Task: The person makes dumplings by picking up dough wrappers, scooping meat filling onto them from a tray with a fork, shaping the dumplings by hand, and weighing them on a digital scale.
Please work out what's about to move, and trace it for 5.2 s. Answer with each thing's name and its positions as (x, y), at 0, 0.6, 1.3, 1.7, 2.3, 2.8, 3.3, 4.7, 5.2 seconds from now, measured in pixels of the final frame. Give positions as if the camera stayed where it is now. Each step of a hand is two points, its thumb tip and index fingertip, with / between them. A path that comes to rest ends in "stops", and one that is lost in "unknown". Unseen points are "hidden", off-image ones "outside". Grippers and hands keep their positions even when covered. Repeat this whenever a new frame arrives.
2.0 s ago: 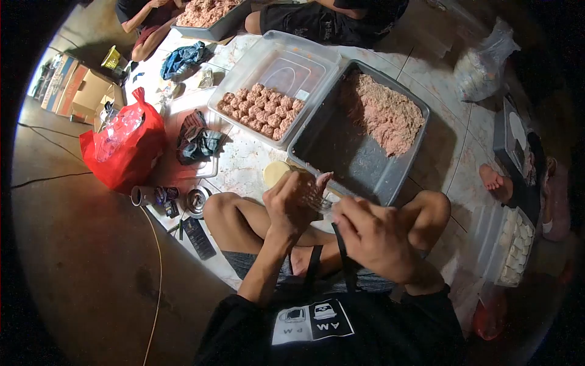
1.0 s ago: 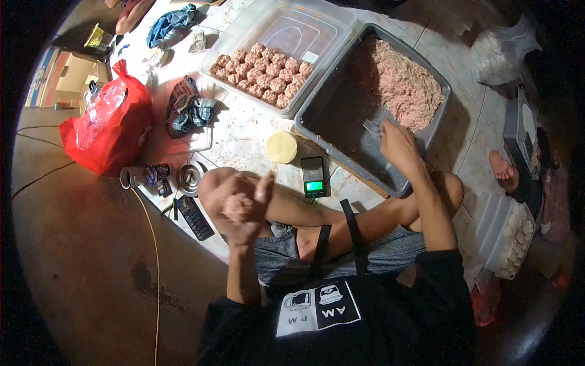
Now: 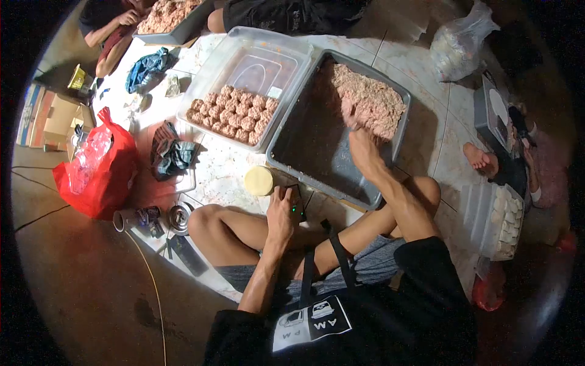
metal fork: (353, 127) (349, 117) (344, 125) (345, 149) (330, 139) (297, 190) (290, 199) (301, 203) (318, 131)
round dough wrapper / dumpling: (259, 180) (259, 180) (259, 180) (259, 175) (248, 184) (279, 189) (271, 194) hidden (280, 198)
left hand: (295, 210)/(289, 188) (295, 210)/(291, 188) (298, 210)/(296, 185) (266, 184)/(263, 177) (233, 184)/(237, 185) (239, 177)/(278, 168) (228, 183)/(274, 174) (246, 186)/(227, 173) (295, 196)/(290, 188)
right hand: (356, 140)/(355, 136) (356, 129)/(354, 129) (354, 130)/(351, 130) (357, 156)/(357, 159) (343, 146)/(339, 143) (315, 204)/(308, 194) (306, 211)/(300, 202) (305, 215)/(311, 210) (326, 149)/(330, 145)

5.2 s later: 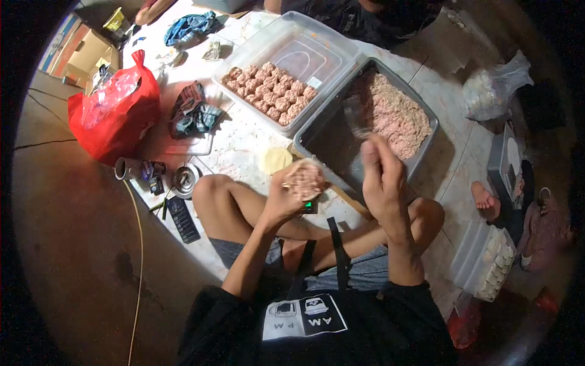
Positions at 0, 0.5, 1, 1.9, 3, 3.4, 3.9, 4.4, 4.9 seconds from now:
metal fork: (360, 126) (371, 130) (342, 180) (333, 198) (328, 210) (318, 203) (360, 188) (344, 197) (337, 208)
round dough wrapper / dumpling: (304, 180) (286, 189) (293, 186) (307, 197) (301, 196) (302, 190) (297, 194) (306, 183) (312, 194)
left hand: (319, 183)/(316, 174) (306, 178)/(296, 188) (317, 193)/(307, 177) (326, 200)/(314, 184) (333, 201)/(308, 190) (323, 198)/(308, 191) (317, 197)/(308, 189) (330, 195)/(320, 174) (324, 198)/(316, 188)
right hand: (365, 145)/(366, 143) (376, 139)/(378, 143) (357, 188)/(364, 191) (357, 205)/(348, 194) (336, 218)/(334, 219) (334, 215)/(337, 213) (366, 205)/(370, 196) (358, 207)/(363, 203) (350, 219)/(354, 215)

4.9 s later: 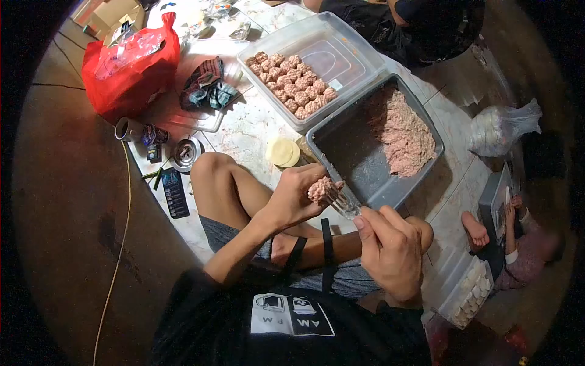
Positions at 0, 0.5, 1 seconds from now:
metal fork: (346, 207) (355, 200) (416, 148)
round dough wrapper / dumpling: (321, 190) (318, 186) (301, 181)
left hand: (332, 196)/(326, 185) (330, 183)/(315, 179) (332, 190)/(320, 184)
right hand: (358, 220)/(361, 216) (364, 210)/(367, 211) (421, 150)/(424, 152)

